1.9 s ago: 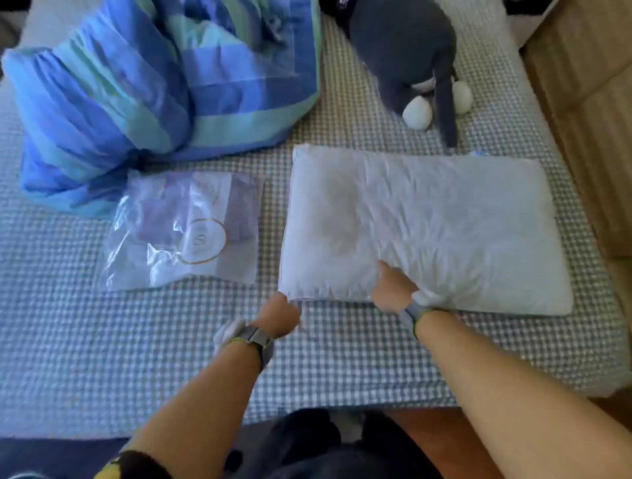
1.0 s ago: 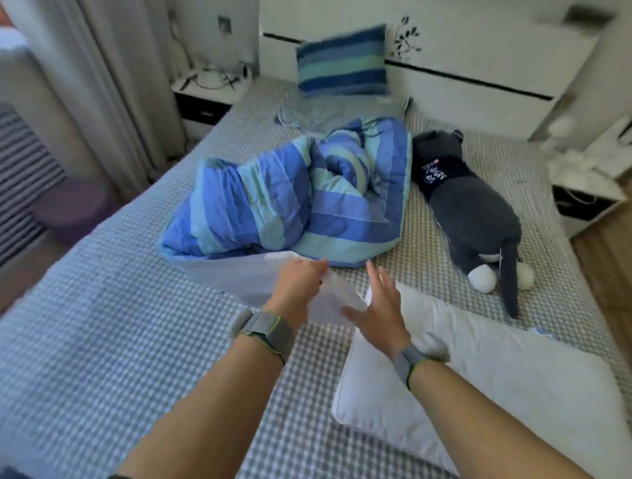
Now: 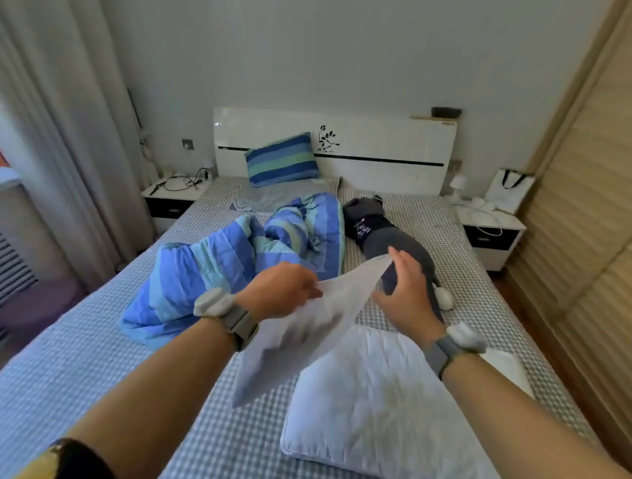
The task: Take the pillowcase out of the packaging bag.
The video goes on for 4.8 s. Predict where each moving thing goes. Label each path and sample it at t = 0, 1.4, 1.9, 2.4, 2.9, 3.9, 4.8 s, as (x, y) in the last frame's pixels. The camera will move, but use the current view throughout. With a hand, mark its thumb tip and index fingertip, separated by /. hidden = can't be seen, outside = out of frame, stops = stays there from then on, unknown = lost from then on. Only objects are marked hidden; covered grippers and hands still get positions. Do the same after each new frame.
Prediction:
translucent plastic packaging bag: (304, 331) (297, 318) (330, 300) (356, 373) (340, 326) (372, 323) (377, 284)
purple pillowcase with cat print: (301, 338) (296, 362) (346, 320) (360, 385) (354, 341) (382, 334) (399, 379)
left hand: (318, 288)/(303, 297) (255, 233)/(261, 242) (282, 219)/(283, 225) (306, 296)/(308, 298) (283, 323)/(285, 330) (352, 260)/(356, 249) (310, 238)/(316, 230)
right hand: (376, 290)/(392, 256) (392, 272)/(393, 280) (347, 275)/(355, 285) (344, 295)/(354, 313) (366, 263)/(363, 271) (394, 341)/(384, 300) (437, 271)/(434, 249)

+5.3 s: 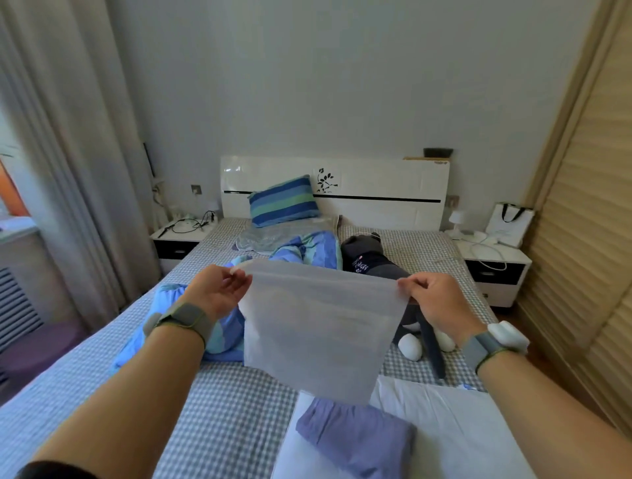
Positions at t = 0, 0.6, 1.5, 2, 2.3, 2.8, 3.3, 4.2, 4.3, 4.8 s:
translucent plastic packaging bag: (321, 329) (385, 354) (277, 334) (329, 400) (315, 423) (286, 372) (308, 355) (258, 353) (257, 398) outside
left hand: (235, 278)/(238, 271) (351, 268)/(345, 280) (174, 302)/(178, 307) (241, 407)/(242, 406) (224, 425)/(206, 420) (305, 298)/(308, 299) (310, 248)/(313, 252) (186, 331)/(167, 315) (180, 450)/(175, 437) outside
right hand: (398, 282)/(397, 291) (372, 285)/(367, 270) (358, 282)/(355, 296) (393, 382)/(376, 402) (386, 428)/(384, 423) (330, 301)/(328, 296) (313, 245)/(313, 252) (278, 314)/(287, 328) (229, 355)/(235, 363) outside

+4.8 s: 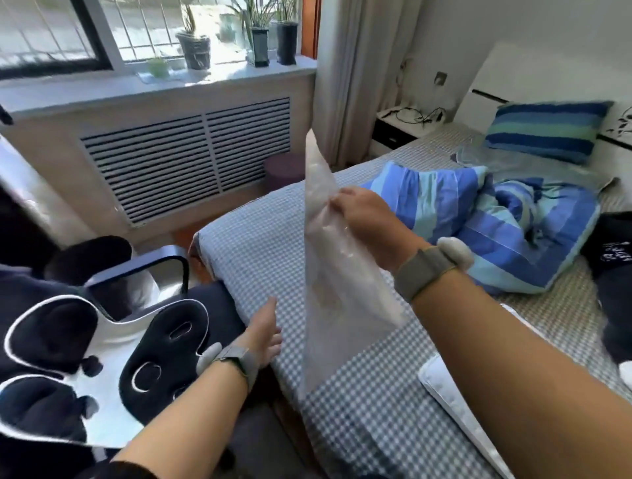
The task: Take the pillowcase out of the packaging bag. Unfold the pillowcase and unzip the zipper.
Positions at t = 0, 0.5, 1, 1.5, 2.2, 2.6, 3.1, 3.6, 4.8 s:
translucent plastic packaging bag: (338, 281) (241, 330) (188, 361) (189, 360) (198, 356) (198, 356) (198, 356) hidden hidden
purple pillowcase with cat print: (567, 410) (567, 410) (567, 410) (567, 410) (567, 410) (567, 410) (578, 368) outside outside
left hand: (274, 295)/(272, 314) (151, 313)/(149, 320) (162, 379)/(154, 362) (158, 398)/(147, 379) (423, 388)/(418, 376) (504, 446)/(494, 425) (558, 384)/(540, 384) outside outside
right hand: (333, 197)/(326, 211) (293, 272)/(287, 276) (232, 322)/(238, 329) (216, 376)/(215, 358) (534, 427)/(530, 429) outside (602, 384)/(608, 386) outside outside

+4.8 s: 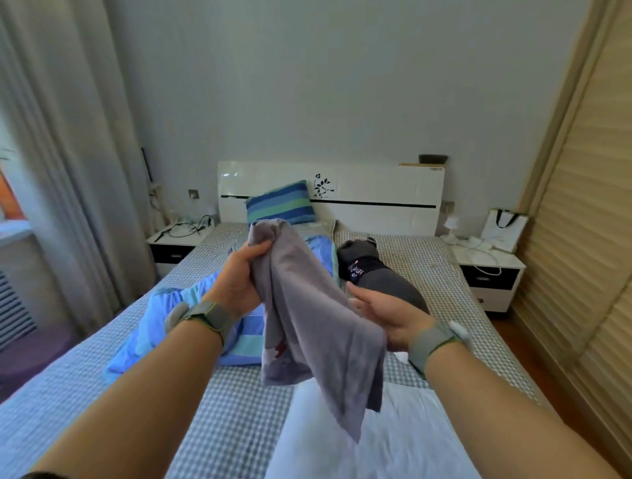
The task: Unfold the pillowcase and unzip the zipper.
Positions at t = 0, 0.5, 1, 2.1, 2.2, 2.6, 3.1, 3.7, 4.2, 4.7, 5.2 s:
purple pillowcase with cat print: (316, 321) (350, 382) (330, 371) (308, 349) (305, 352) (327, 357) (313, 346) (334, 366) (313, 397) outside outside
left hand: (273, 246)/(284, 241) (329, 261)/(330, 274) (328, 274)/(349, 289) (313, 245)/(325, 258) (314, 248)/(328, 261) (313, 254)/(321, 270) (304, 230)/(312, 242) (313, 280)/(313, 302) (260, 335)/(244, 303) outside outside
right hand: (346, 284)/(328, 309) (316, 271)/(309, 266) (344, 283)/(346, 274) (324, 278)/(337, 261) (329, 271)/(331, 270) (340, 283)/(335, 282) (345, 312)/(345, 315) (338, 286)/(329, 290) (370, 347)/(377, 316) outside outside

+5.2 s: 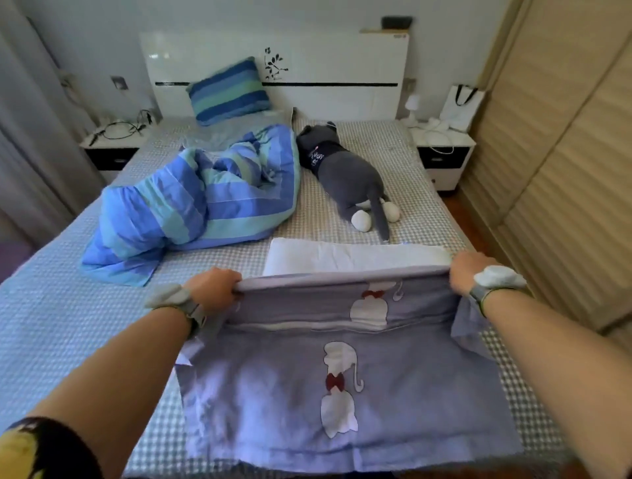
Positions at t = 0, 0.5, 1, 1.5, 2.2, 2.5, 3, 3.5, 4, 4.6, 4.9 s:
purple pillowcase with cat print: (346, 360) (372, 272) (365, 290) (360, 342) (360, 334) (363, 325) (352, 329) (342, 318) (345, 326) (354, 327) (364, 323)
white pillow: (357, 259) (362, 278) (365, 290) (360, 342) hidden hidden hidden hidden hidden hidden hidden
left hand: (241, 298)/(234, 296) (298, 253)/(282, 241) (281, 301)/(256, 299) (259, 356)/(232, 341) (276, 350)/(283, 327) (277, 336)/(284, 322) (257, 319)/(244, 317) (245, 317)/(245, 320) (253, 316)/(255, 305) (326, 324)/(331, 326) (336, 326)/(334, 319)
right hand: (461, 262)/(465, 268) (425, 245)/(434, 233) (433, 297)/(464, 308) (450, 344)/(466, 337) (398, 345)/(400, 337) (307, 319)/(305, 321) (278, 320)/(278, 324) (279, 318)/(285, 319) (376, 314)/(379, 319) (458, 313)/(462, 312) (458, 325)/(464, 328)

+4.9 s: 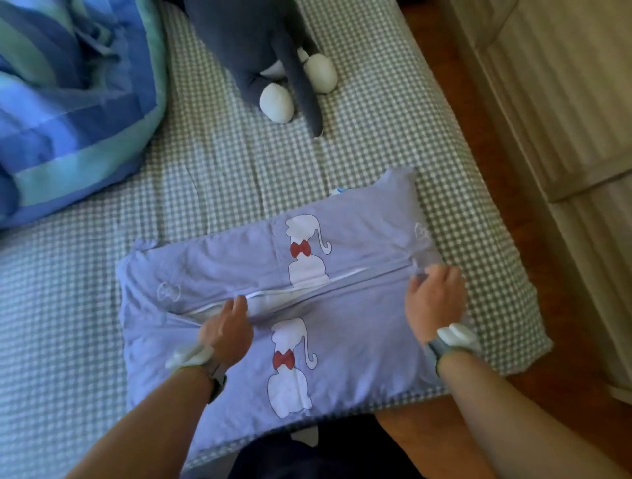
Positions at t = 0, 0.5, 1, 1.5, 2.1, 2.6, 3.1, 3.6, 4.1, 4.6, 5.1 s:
purple pillowcase with cat print: (286, 311) (302, 336) (195, 360) outside (196, 197) (254, 295) (293, 311) (248, 344) (255, 351) (239, 364) (232, 372)
left hand: (247, 323)/(245, 309) (275, 375)/(251, 381) (143, 358)/(157, 346) unknown
right hand: (420, 282)/(429, 284) (322, 300)/(355, 298) (304, 131)/(300, 150) unknown

